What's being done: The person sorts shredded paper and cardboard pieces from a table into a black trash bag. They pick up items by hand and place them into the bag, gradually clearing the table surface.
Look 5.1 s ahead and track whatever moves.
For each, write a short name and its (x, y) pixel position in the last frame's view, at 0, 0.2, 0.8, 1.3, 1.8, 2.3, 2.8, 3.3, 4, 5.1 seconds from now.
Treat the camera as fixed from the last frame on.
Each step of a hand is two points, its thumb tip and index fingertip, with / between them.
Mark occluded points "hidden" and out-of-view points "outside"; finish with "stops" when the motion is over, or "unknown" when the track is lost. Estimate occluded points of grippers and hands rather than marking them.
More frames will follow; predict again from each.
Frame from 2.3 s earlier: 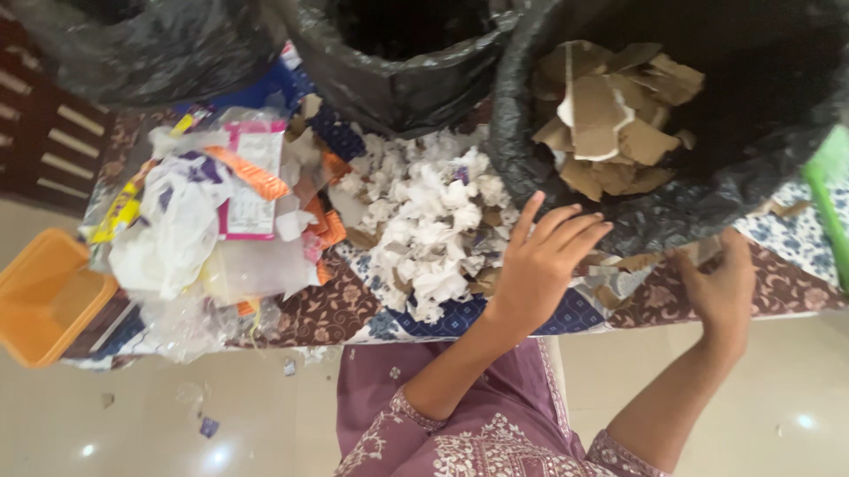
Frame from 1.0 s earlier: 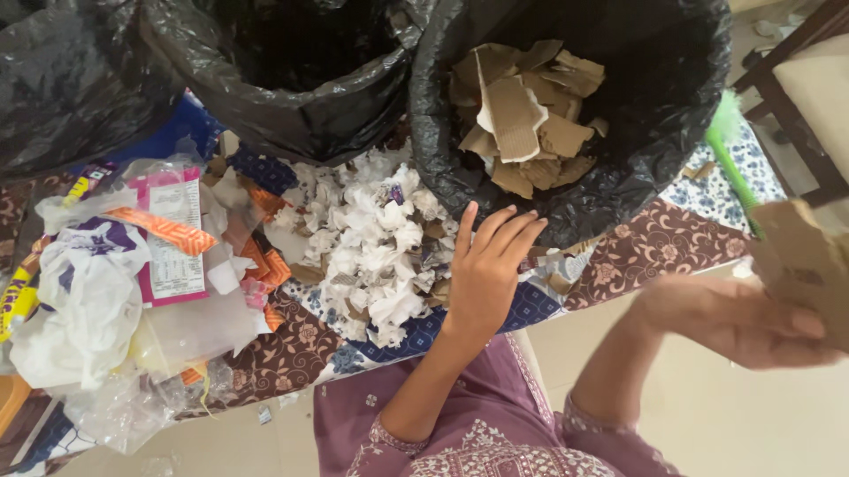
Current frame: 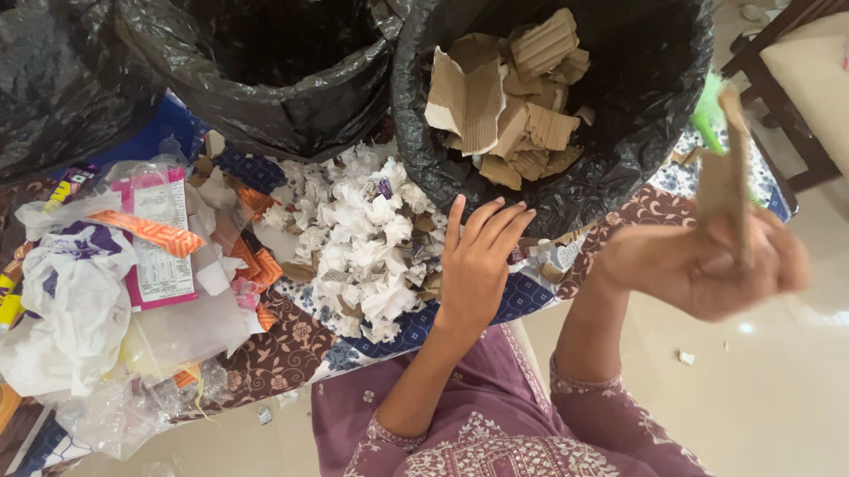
bin lined with black bag: (552, 90) (553, 89) (550, 92) (552, 92) (539, 105) (550, 81) (565, 68) (567, 61) (559, 67) (555, 79)
square brown cardboard piece: (727, 179) (516, 112) (557, 139) stops
long cardboard strip: hidden hidden hidden hidden (595, 237) (597, 220) (642, 223) (805, 262) (511, 61) (511, 61)
left hand: (505, 241)/(526, 209) (504, 244)/(527, 210) (502, 246)/(527, 211) (503, 252)/(531, 212) (504, 250)/(536, 213) (525, 208)/(563, 170) (531, 202)/(568, 169) (530, 215)/(561, 181) (522, 223)/(554, 189) (516, 232)/(553, 195)
right hand: (725, 204)/(731, 203) (596, 122)/(593, 109) (702, 247)/(725, 263) (592, 111)/(607, 88) (698, 192)/(701, 181) (593, 239)/(610, 209) (676, 224)/(683, 213) (829, 287)/outside (702, 110)/(696, 96) (682, 163)/(696, 152)

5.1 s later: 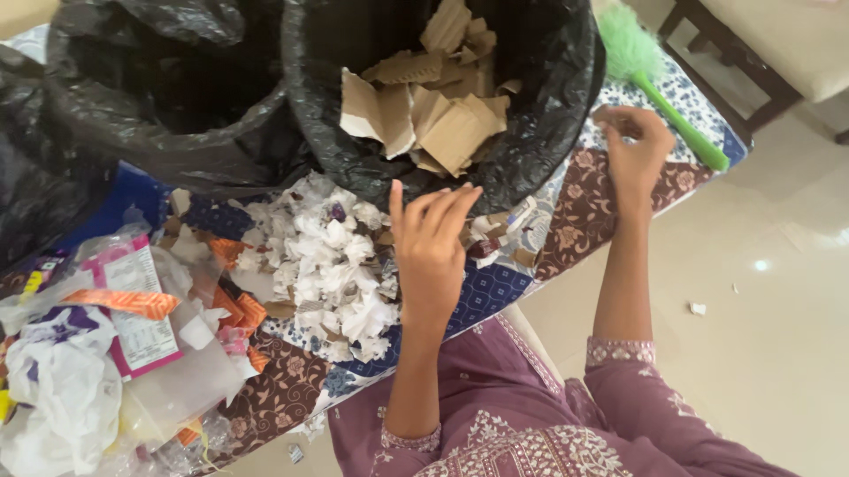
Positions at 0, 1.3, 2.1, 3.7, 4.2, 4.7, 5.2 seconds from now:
right hand: (609, 119)/(617, 105) (637, 58)/(623, 49) (540, 113)/(557, 79) (563, 6)/outside unknown

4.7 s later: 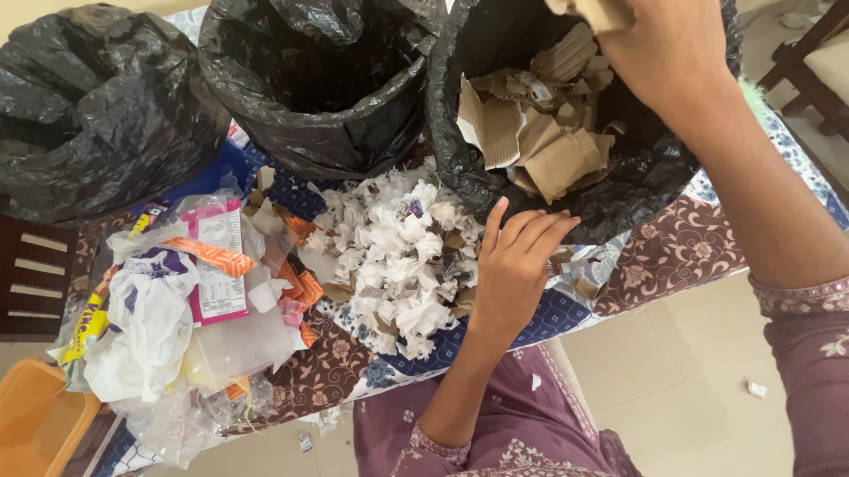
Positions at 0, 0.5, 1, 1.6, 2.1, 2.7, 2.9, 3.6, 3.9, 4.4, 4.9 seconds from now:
bin lined with black bag: (578, 106) (580, 102) (582, 99) (568, 110) (568, 108) (558, 105) (561, 100) (580, 97) stops
handful of cardboard scraps: (612, 23) (575, 15) (558, 65) (558, 65) (558, 65) (558, 65) (558, 65) (558, 65) (558, 65) (558, 65) hidden
folded white and brown cardboard: hidden hidden hidden hidden (640, 227) (682, 197) (677, 194) (793, 219) (778, 225) (829, 217) (551, 65)

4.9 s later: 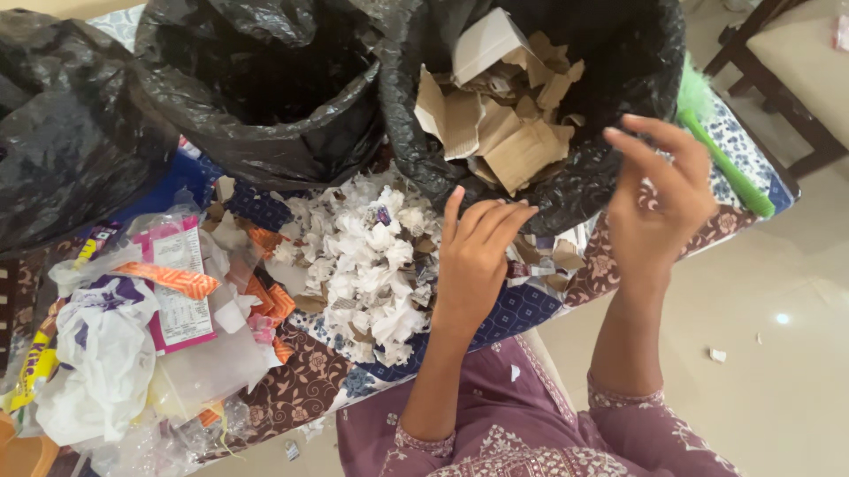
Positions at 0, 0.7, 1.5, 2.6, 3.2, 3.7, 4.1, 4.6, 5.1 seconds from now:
bin lined with black bag: (531, 93) (527, 102) (527, 106) (536, 100) (526, 113) (535, 112) stops
torn white carton piece: (558, 245) (559, 234) (621, 201) (552, 107) stops
red and white carton scrap: hidden hidden hidden hidden (607, 213) (848, 203) (789, 148) (640, 64) (537, 61)
left hand: (499, 239)/(529, 204) (509, 213)/(544, 177) (511, 216)/(545, 182) (506, 238)/(539, 199) (511, 234)/(541, 201) stops
right hand: (632, 152)/(614, 136) (571, 241)/(602, 210) (615, 218)/(627, 224) (626, 128)/(641, 115) (597, 222)/(620, 205) (823, 209)/outside (774, 164)/(838, 195) (652, 86)/(673, 69) (714, 115)/(720, 103)

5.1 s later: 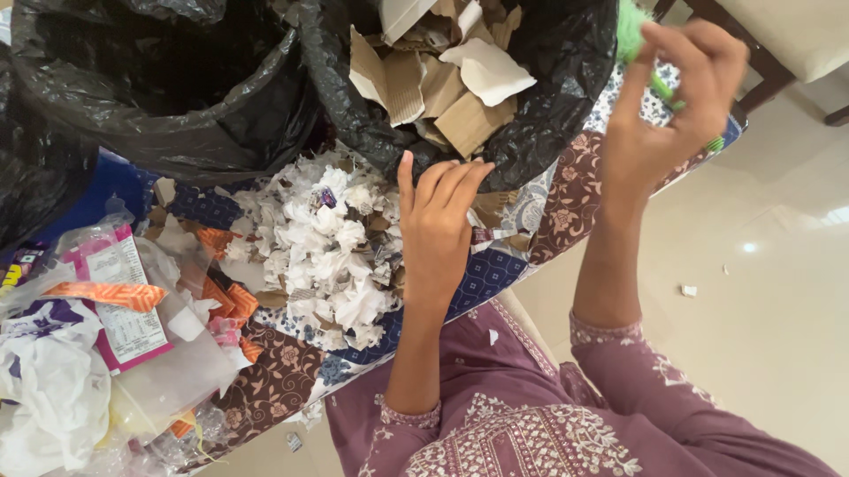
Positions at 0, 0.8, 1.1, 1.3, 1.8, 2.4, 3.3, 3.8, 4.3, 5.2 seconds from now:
white card scrap: hidden (557, 141) (611, 98) (677, 30) (418, 88) (400, 80) stops
large brown cardboard piece: (494, 208) (494, 208) (494, 208) (494, 208) (494, 208) (494, 208) (494, 203) (564, 152) (682, 50) outside
left hand: (460, 203)/(484, 161) (453, 180)/(479, 136) (457, 184)/(482, 142) (460, 189)/(483, 148) (463, 193)/(479, 152) (456, 194)/(475, 152) (459, 194)/(475, 151) (456, 194)/(474, 150) (455, 191)/(472, 148) (451, 189)/(466, 154)
right hand: (635, 48)/(637, 33) (541, 136)/(541, 120) (633, 102)/(636, 96) (689, 66)/(697, 64) (437, 82)/(423, 73) (444, 72)/(428, 44) (504, 187)/(512, 160) (569, 146)/(570, 137) (701, 95)/(698, 121) outside

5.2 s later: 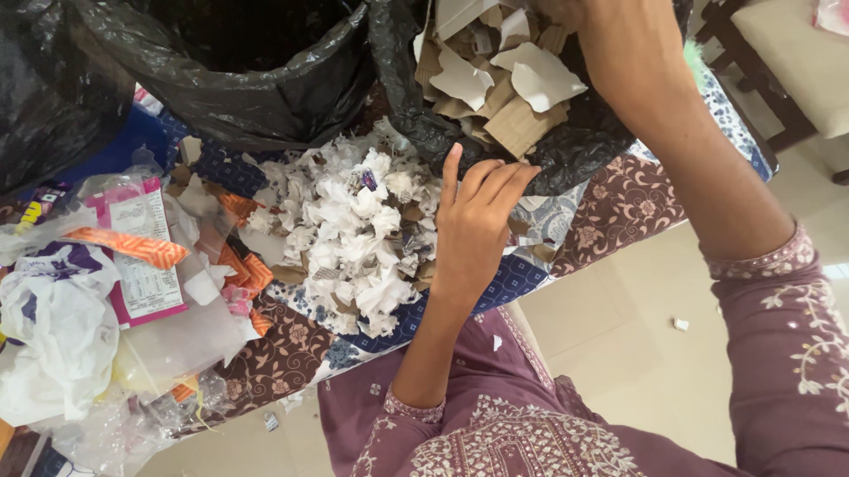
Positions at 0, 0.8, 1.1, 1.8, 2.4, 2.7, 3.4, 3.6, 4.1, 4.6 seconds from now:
bin lined with black bag: (528, 69) (534, 56) (538, 58) (532, 60) (527, 74) (532, 118) (528, 118) (527, 107) (530, 104) (531, 99)
pale cardboard scrap: hidden hidden hidden hidden hidden hidden (540, 222) (548, 226) (777, 109) (538, 61)
right hand: (587, 15)/(577, 5) outside (500, 8)/outside outside (594, 15)/(602, 8) (641, 217)/(639, 213) (539, 211)/(557, 186) (555, 210)/(567, 192) (780, 136)/(781, 129) (571, 61)/(569, 54)

